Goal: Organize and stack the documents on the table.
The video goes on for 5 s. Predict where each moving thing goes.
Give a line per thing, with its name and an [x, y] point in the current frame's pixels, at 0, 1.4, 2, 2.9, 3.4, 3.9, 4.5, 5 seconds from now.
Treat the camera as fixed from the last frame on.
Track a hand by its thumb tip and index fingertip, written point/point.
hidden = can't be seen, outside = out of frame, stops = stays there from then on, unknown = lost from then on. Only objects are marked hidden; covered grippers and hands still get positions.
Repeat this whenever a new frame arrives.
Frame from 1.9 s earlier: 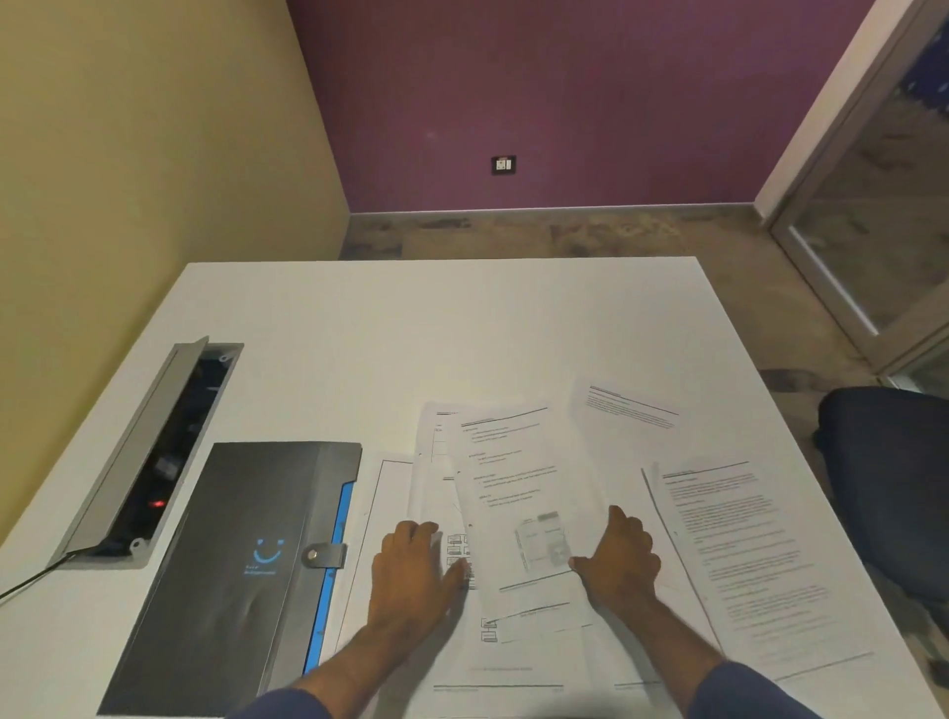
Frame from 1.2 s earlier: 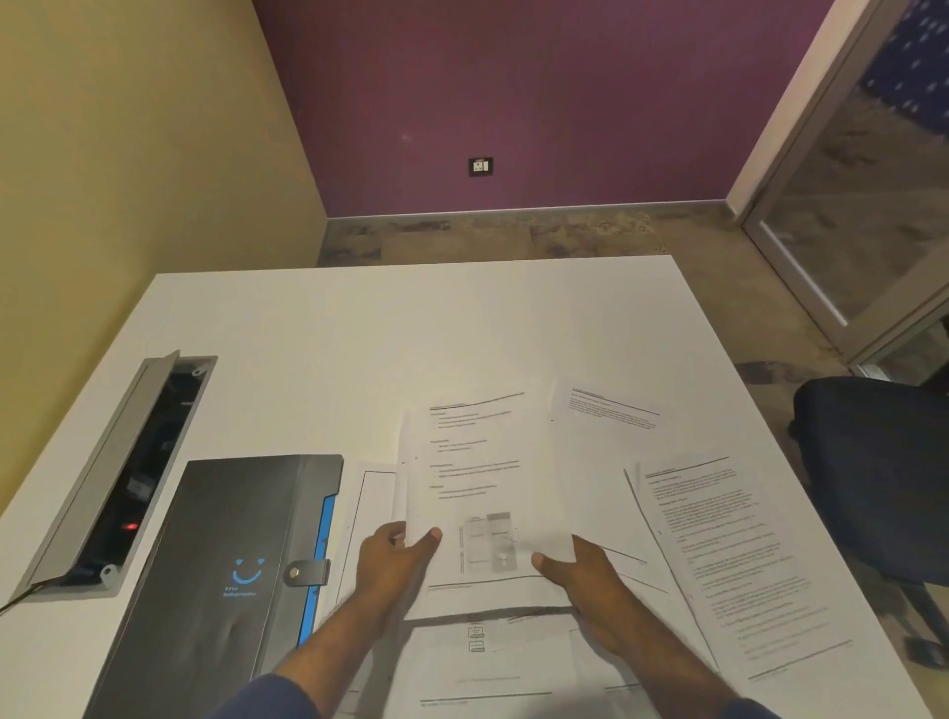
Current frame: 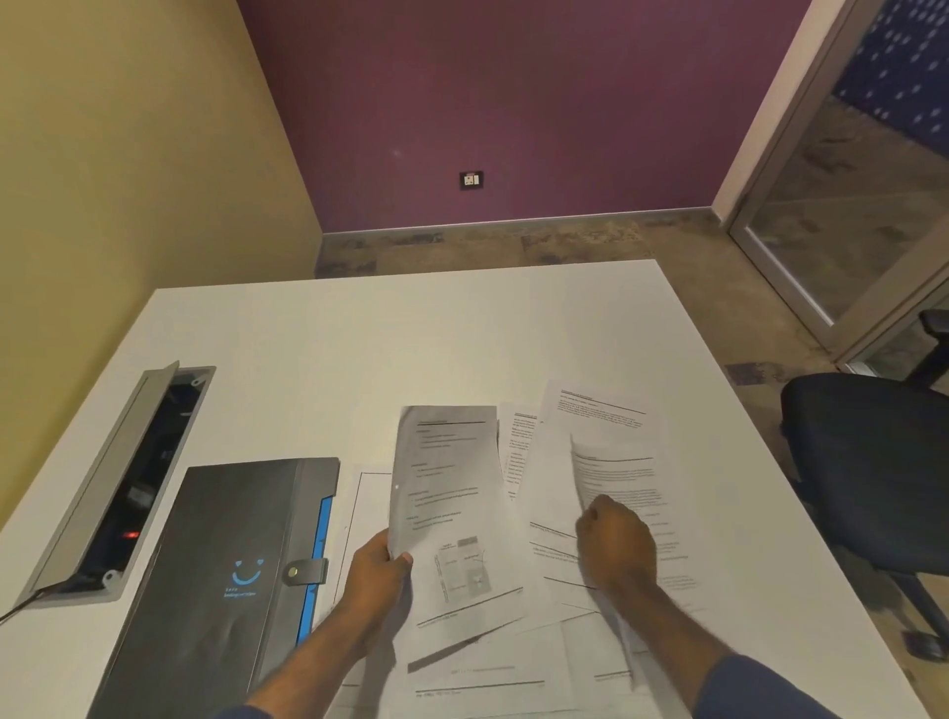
printed sheets with short paragraphs: [638, 541] [474, 503] [501, 518] [410, 576] [418, 587] [415, 592] [388, 593] [375, 586]
mostly blank sheets with one paragraph: [578, 437] [578, 437] [578, 437] [569, 503] [548, 513] [539, 519] [542, 525] [518, 454]
left hand: [414, 552]/[421, 535] [438, 503]/[434, 472] [439, 509]/[448, 501] [349, 558]/[355, 556] [356, 570]/[363, 569] [364, 576]/[372, 575] [330, 575]/[341, 575] [326, 557]/[333, 561]
right hand: [597, 513]/[593, 524] [529, 477]/[530, 457] [551, 490]/[545, 479] [604, 542]/[623, 521] [593, 564]/[631, 534] [590, 576]/[608, 553] [600, 568]/[586, 545] [599, 479]/[593, 458]

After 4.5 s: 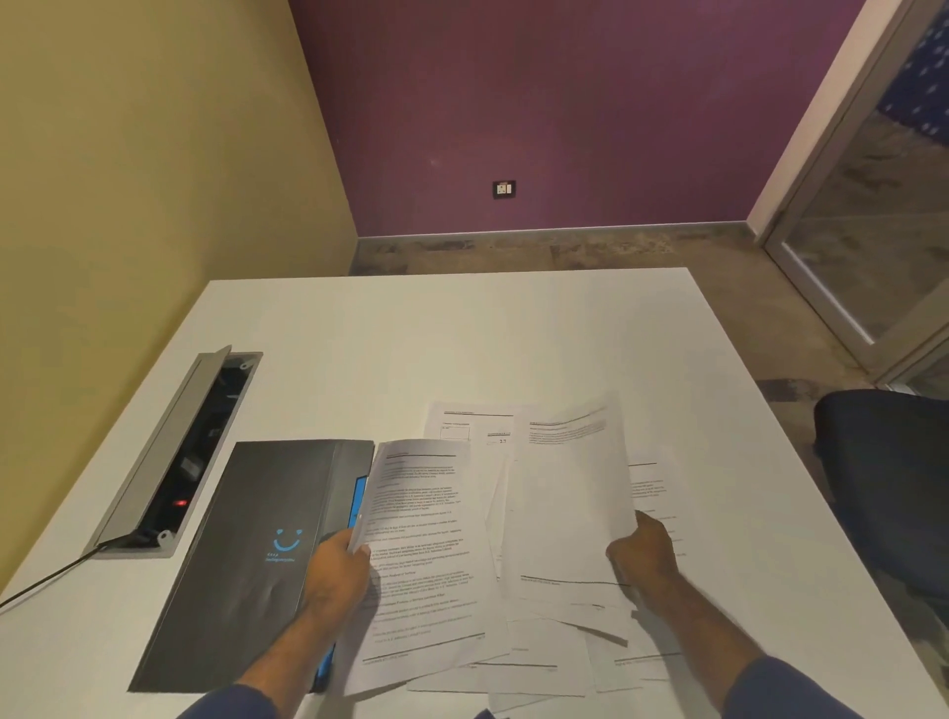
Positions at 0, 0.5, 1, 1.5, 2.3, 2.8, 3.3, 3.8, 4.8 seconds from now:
printed sheets with short paragraphs: [421, 560] [413, 545] [389, 581] hidden hidden hidden hidden hidden hidden
mostly blank sheets with one paragraph: [571, 501] [557, 414] [507, 463] [469, 490] [483, 475] [478, 535] [492, 490] [496, 515] [575, 530]
sheets with an organization chart: [519, 660] [519, 660] [519, 660] [519, 660] [519, 660] [519, 660] [519, 660] [519, 660] [470, 553]
left hand: [364, 546]/[376, 545] [362, 527]/[369, 530] [404, 527]/[420, 505] [411, 486]/[406, 464] [434, 462]/[430, 429] [443, 477]/[449, 462] [437, 450]/[441, 417] [459, 520]/[457, 513] [442, 569]/[425, 547]
right hand: [624, 557]/[610, 535] [626, 465]/[622, 444] [564, 511]/[557, 485] [557, 525]/[544, 492] [549, 462]/[550, 435] [545, 483]/[538, 465] [550, 466]/[551, 443] [552, 529]/[546, 515] [619, 529]/[623, 514]

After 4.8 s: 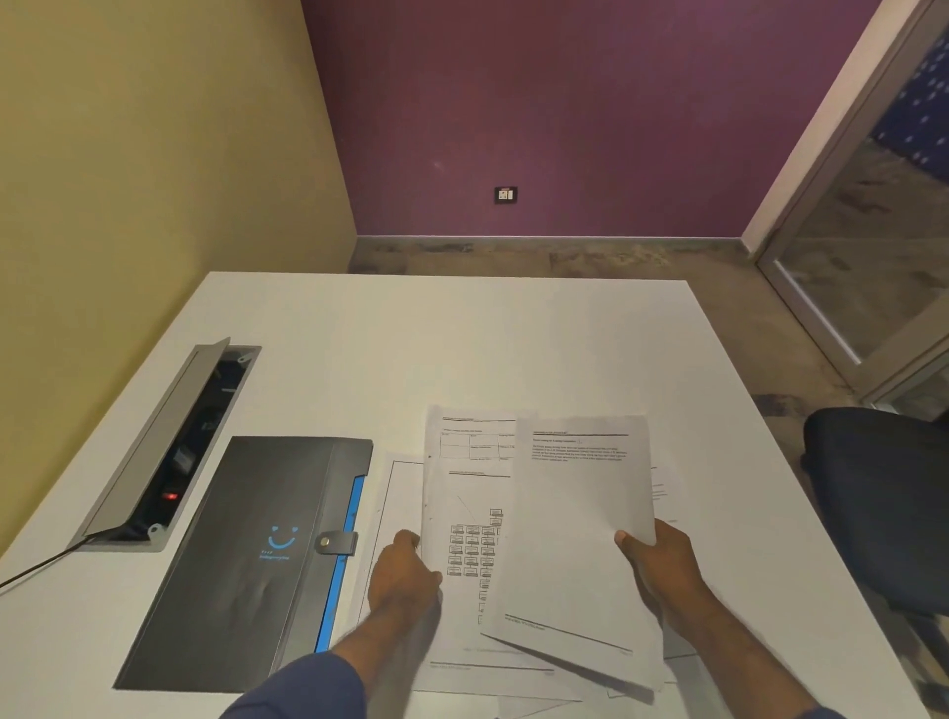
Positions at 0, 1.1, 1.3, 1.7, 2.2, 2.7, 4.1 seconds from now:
mostly blank sheets with one paragraph: [575, 537] [571, 540] [575, 534] [571, 538] [587, 470] [598, 472] hidden
sheets with an organization chart: [474, 556] [467, 548] [444, 526] [399, 483] [457, 465] [475, 481] [491, 501]
left hand: [439, 572]/[422, 549] [422, 514]/[429, 515] [393, 494]/[393, 487] [336, 450]/[339, 451] [387, 449]/[416, 442] [422, 453]/[436, 466] [459, 474]/[451, 441]
right hand: [618, 537]/[621, 522] [616, 539]/[612, 534] [624, 537]/[621, 532] [614, 537]/[609, 524] [568, 528]/[571, 510] [565, 517]/[558, 505] [544, 485]/[545, 454]

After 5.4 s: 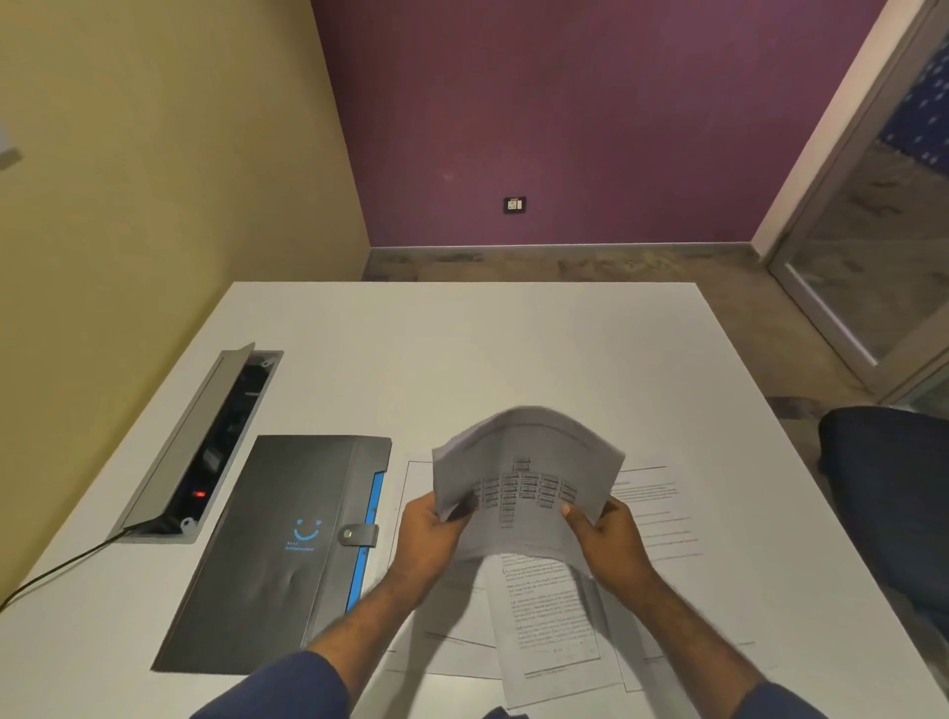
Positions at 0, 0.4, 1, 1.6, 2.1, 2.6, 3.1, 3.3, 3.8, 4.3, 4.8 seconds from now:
sheets with an organization chart: [523, 486] [523, 495] [432, 510] [469, 517] [469, 493] [456, 448] hidden hidden hidden hidden hidden
printed sheets with a bulleted list: [667, 549] [667, 549] [675, 560] [625, 521] [544, 488] [543, 476] [532, 476] [539, 462] [553, 495] [655, 501] [679, 486]
densely printed text sheets: [549, 608] [549, 608] [549, 608] [549, 608] [549, 608] [549, 608] [549, 608] [549, 608] [549, 608] [547, 574] [548, 534]
left hand: [478, 496]/[479, 488] [472, 479]/[474, 482] [384, 500]/[385, 495] [426, 504]/[430, 501] [475, 480]/[475, 472] [473, 467]/[477, 465] [486, 462]/[484, 436] [484, 455]/[483, 430] [486, 455]/[494, 451] [501, 553]/[463, 535] [491, 544]/[491, 551]
right hand: [562, 504]/[557, 489] [591, 504]/[583, 498] [589, 578]/[601, 568] [594, 527]/[608, 537] [496, 507]/[504, 514] [516, 498]/[520, 471] [560, 475]/[562, 441] [567, 464]/[571, 441] [589, 477]/[588, 462] [667, 476]/[664, 464] [691, 475]/[694, 458]

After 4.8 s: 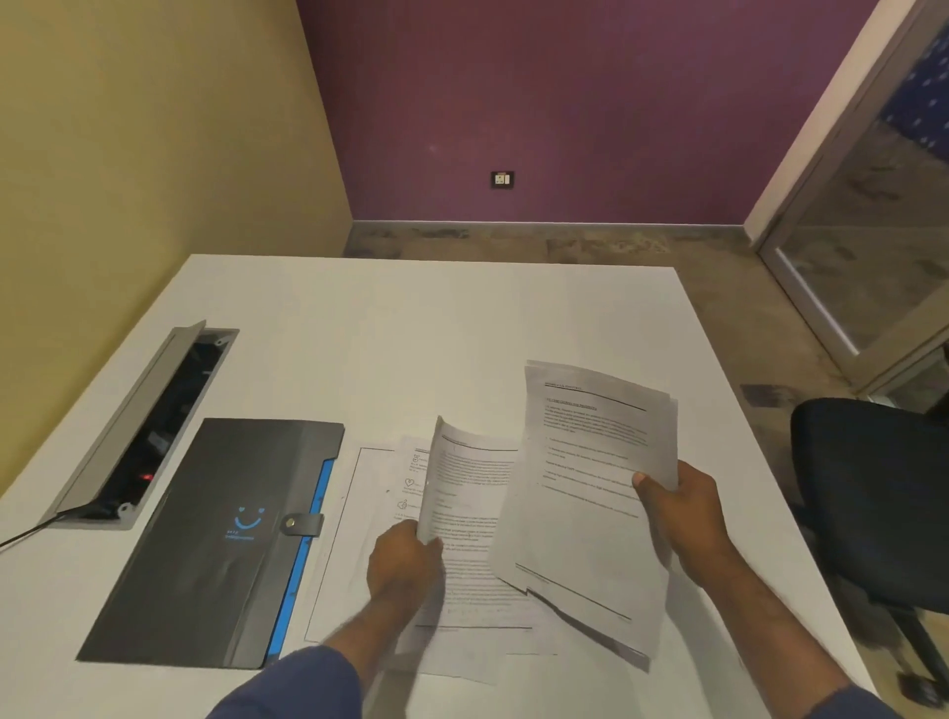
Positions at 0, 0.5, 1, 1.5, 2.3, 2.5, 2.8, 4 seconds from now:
printed sheets with a bulleted list: [589, 501] [571, 501] [559, 509] [543, 514] [564, 492] [588, 495] hidden hidden
densely printed text sheets: [474, 537] [432, 525] [403, 525] [397, 546] [302, 434] [376, 459] [411, 502] [412, 522]
left hand: [435, 538]/[433, 544] [405, 534]/[389, 530] [373, 533]/[356, 526] [369, 540]/[367, 528] [358, 392]/[346, 337] [392, 415]/[390, 388] [431, 445]/[423, 417] [445, 448]/[445, 422]
right hand: [638, 473]/[642, 456] [619, 471]/[621, 456] [602, 473]/[599, 457] [589, 477]/[583, 465] [592, 463]/[592, 445] [565, 447]/[570, 428] [557, 450]/[548, 421] [533, 461]/[536, 435]

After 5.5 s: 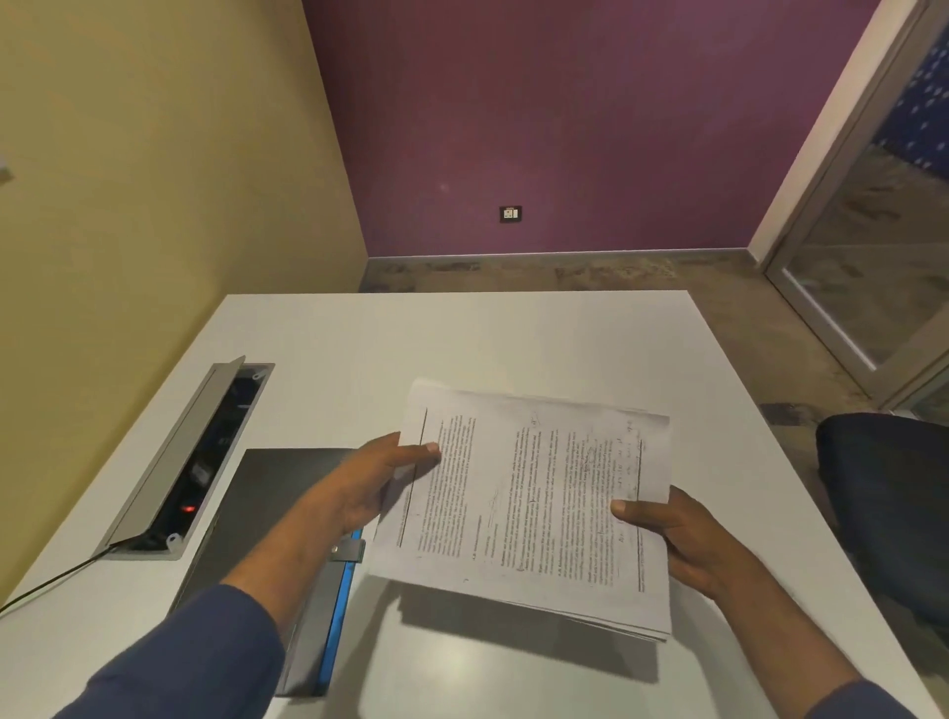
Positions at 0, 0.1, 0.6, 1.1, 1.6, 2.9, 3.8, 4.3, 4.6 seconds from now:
densely printed text sheets: [526, 504] [529, 503] [547, 490] [539, 469] [538, 486] [530, 475] [505, 481] [515, 476] [530, 502]
left hand: [438, 448]/[437, 446] [440, 459]/[444, 455] [476, 509]/[470, 477] [479, 499]/[482, 493] [476, 526]/[478, 515] [483, 481]/[494, 483] [456, 473]/[468, 471] [471, 500]/[480, 507] [472, 522]/[472, 559]
right hand: [610, 513]/[592, 481] [610, 509]/[597, 480] [594, 529]/[603, 492] [599, 512]/[594, 487] [604, 556]/[603, 557] [560, 542]/[569, 506] [561, 478]/[558, 462] [568, 508]/[564, 492] [568, 533]/[563, 520]

